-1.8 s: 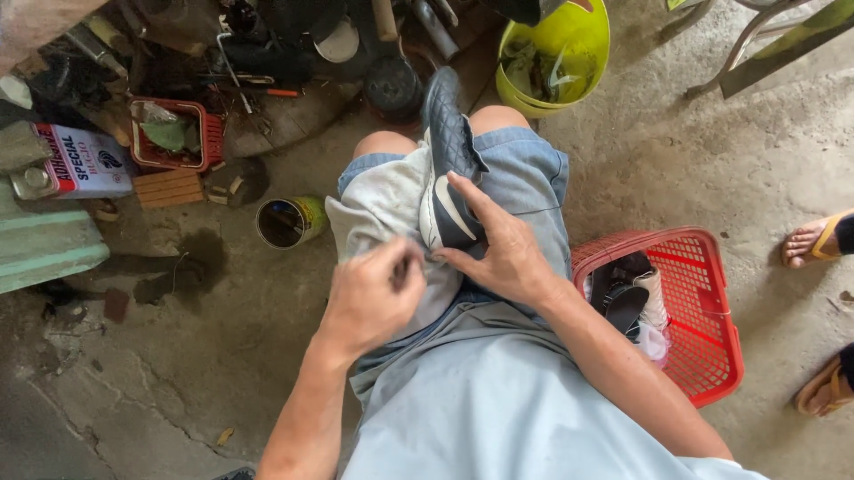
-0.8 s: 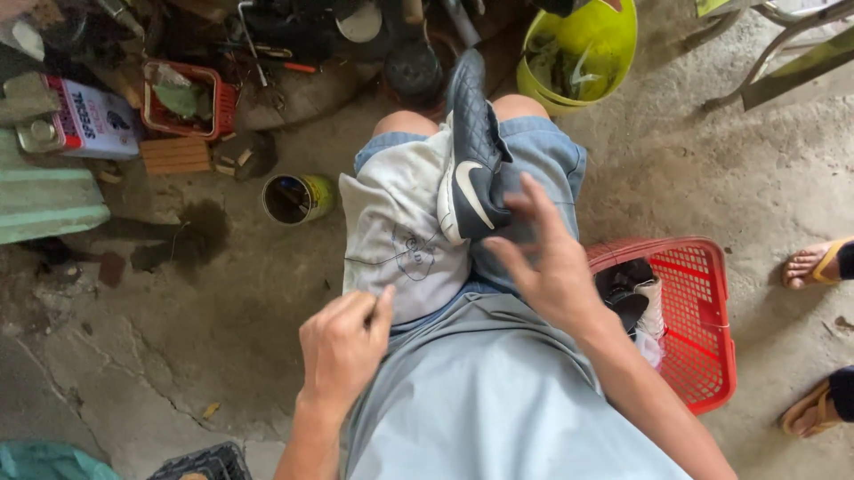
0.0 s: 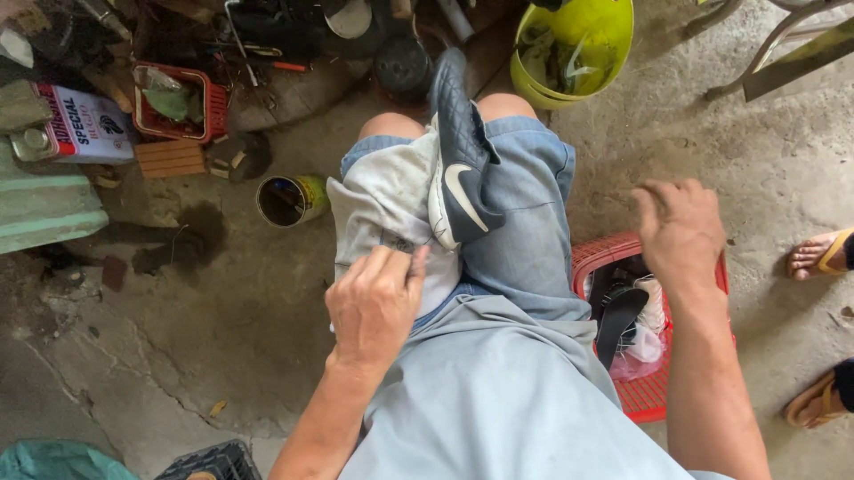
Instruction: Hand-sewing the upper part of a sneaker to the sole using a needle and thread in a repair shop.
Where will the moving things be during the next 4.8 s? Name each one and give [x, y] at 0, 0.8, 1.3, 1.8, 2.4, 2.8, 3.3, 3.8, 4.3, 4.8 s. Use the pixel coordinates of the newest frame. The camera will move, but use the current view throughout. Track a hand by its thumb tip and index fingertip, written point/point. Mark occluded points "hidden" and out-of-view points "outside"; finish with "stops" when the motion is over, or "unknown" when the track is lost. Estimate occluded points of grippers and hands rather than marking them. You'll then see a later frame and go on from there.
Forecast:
wooden-handled sewing awl: [310, 307] [200, 331] hidden hidden hidden [377, 235] [381, 237] [385, 227] [386, 227] [391, 222]
black sewing thread: [407, 245] [410, 245] [412, 244] [400, 253] [398, 226] [397, 206] stops
left hand: [426, 252]/[402, 280] [214, 340]/[206, 351] [404, 261]/[388, 226] [453, 265]/[468, 252] [410, 251]/[422, 234] [404, 229]/[411, 214] [385, 254]/[398, 219] [379, 246]/[402, 209] [381, 240]/[415, 201] [392, 235]/[420, 198]
right hand: [636, 194]/[645, 189] [575, 197]/[589, 204] [669, 199]/[639, 224] [624, 136]/[611, 154] [469, 239]/[471, 211] [439, 215]/[457, 187] [432, 217]/[459, 195] [421, 214]/[463, 200] [429, 212]/[474, 215] [428, 208]/[453, 208]

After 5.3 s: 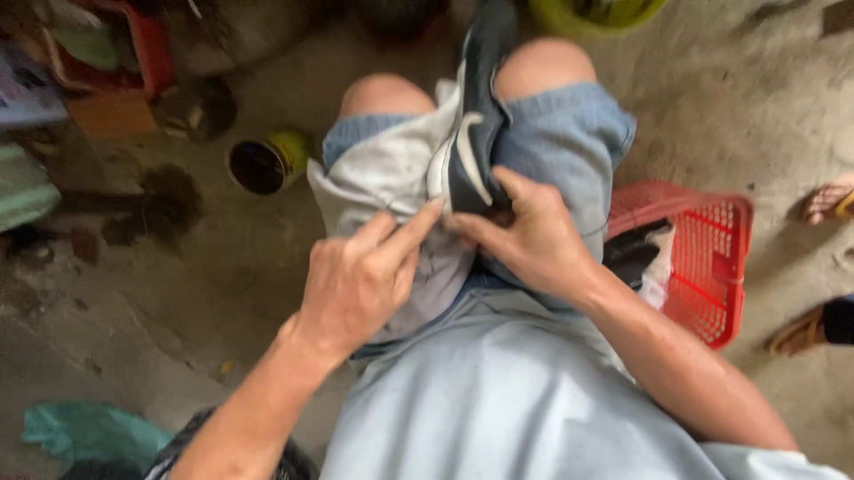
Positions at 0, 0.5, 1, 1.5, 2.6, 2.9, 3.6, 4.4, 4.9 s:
black sneaker with white swoosh: [474, 117] [449, 148] [447, 160] [443, 154] [447, 150] [456, 152] [463, 164] [468, 170] [471, 156]
wooden-handled sewing awl: [399, 227] [354, 255] [356, 261] [364, 247] hidden hidden [351, 281] [458, 294] [343, 443]
black sewing thread: [377, 214] [354, 227] [554, 267] [372, 264] hidden hidden [391, 247] [396, 268] [401, 285]
left hand: [407, 235]/[433, 197] [347, 267]/[346, 265] [354, 272]/[352, 270] [354, 260]/[358, 263] [366, 244]/[382, 233] [402, 237]/[392, 234] [406, 294]/[333, 282] [468, 267]/[455, 263] [392, 395]/[366, 447]
right hand: [453, 221]/[473, 207] [574, 198]/[564, 187] [671, 309]/[655, 309] [427, 217]/[417, 205] [458, 199]/[442, 183] [494, 193]/[462, 170] [505, 183]/[519, 189] [461, 244]/[523, 159] [434, 239]/[484, 139]

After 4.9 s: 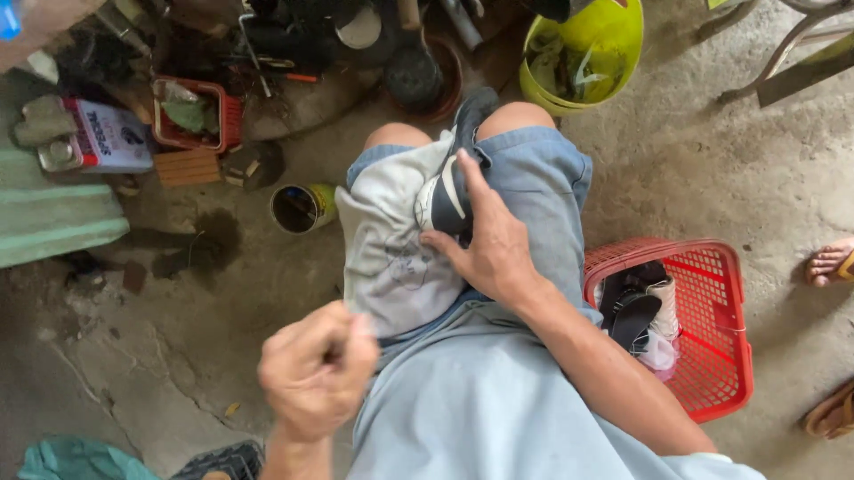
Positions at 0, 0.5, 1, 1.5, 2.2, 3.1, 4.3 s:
wooden-handled sewing awl: [334, 352] [322, 307] hidden hidden hidden hidden [379, 240]
black sewing thread: [394, 256] [398, 263] [403, 258] [529, 199] [397, 243] hidden [400, 226]
left hand: [375, 318]/[351, 364] [340, 298]/[323, 313] [377, 293]/[377, 234] [374, 326]/[367, 329] [350, 265]/[332, 237] [434, 254]/[448, 245] [375, 257]/[404, 229]
right hand: [427, 239]/[465, 159] [512, 233]/[503, 195] [597, 194]/[609, 207] [576, 208]/[574, 186] [648, 188]/[627, 198] [577, 158]/[572, 163] [445, 223]/[441, 213]

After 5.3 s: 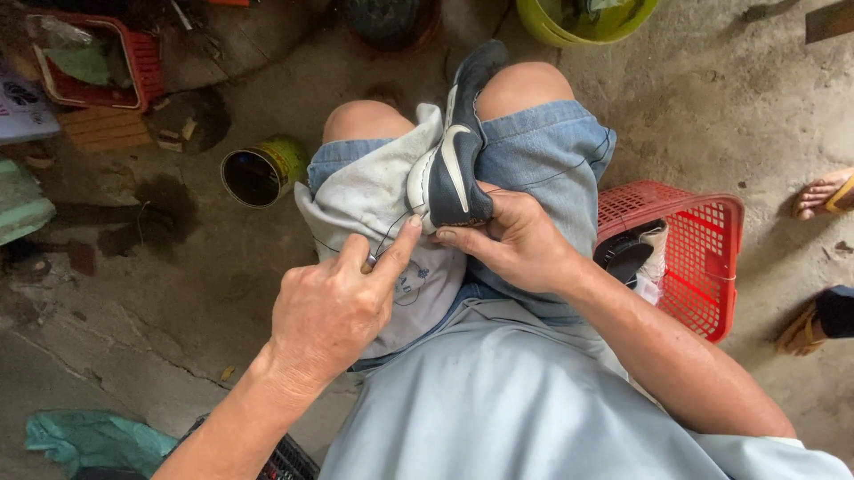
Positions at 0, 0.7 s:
wooden-handled sewing awl: [378, 255] [387, 235]
left hand: [378, 268]/[414, 230] [395, 244]/[419, 214]

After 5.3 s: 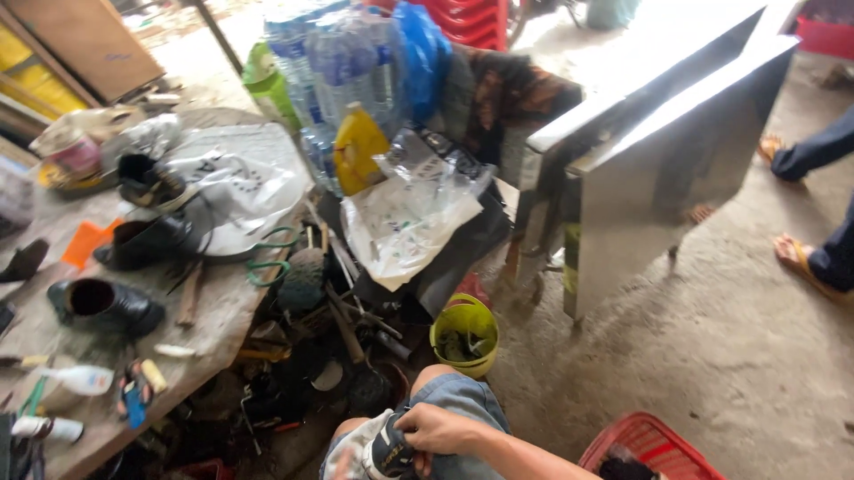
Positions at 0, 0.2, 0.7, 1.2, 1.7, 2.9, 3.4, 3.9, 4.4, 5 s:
black sneaker with white swoosh: [390, 447] [379, 431] [382, 445] [384, 444] [381, 444] [399, 436] stops
black sewing thread: hidden hidden [426, 426] [387, 455] outside hidden [442, 420] outside outside outside
left hand: [400, 472]/[368, 429] [392, 472]/[363, 430] outside/[352, 448] outside/[376, 476] outside outside/[387, 469] [368, 472]/[347, 441] outside outside outside/[420, 474]
right hand: [412, 444]/[406, 455] [413, 433]/[405, 440] [441, 417]/[443, 402] outside/[374, 421] [370, 478]/[368, 434] [506, 373]/[529, 379] [469, 399]/[462, 391] [435, 442]/[448, 438] [492, 377]/[504, 382] [494, 345]/[492, 361]

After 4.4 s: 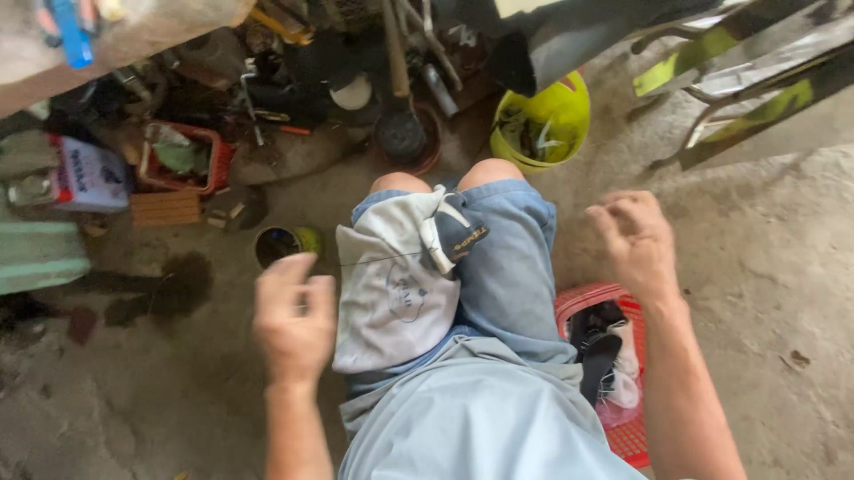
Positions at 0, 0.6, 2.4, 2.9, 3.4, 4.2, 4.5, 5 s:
black sneaker with white swoosh: [452, 233] [452, 233] hidden hidden [446, 211] [452, 213] stops
wooden-handled sewing awl: [302, 303] hidden hidden hidden hidden [402, 270] stops
left hand: [313, 279]/[312, 265] [447, 280]/[464, 276] unknown
right hand: [593, 213]/[601, 224] [613, 173]/[599, 192] unknown

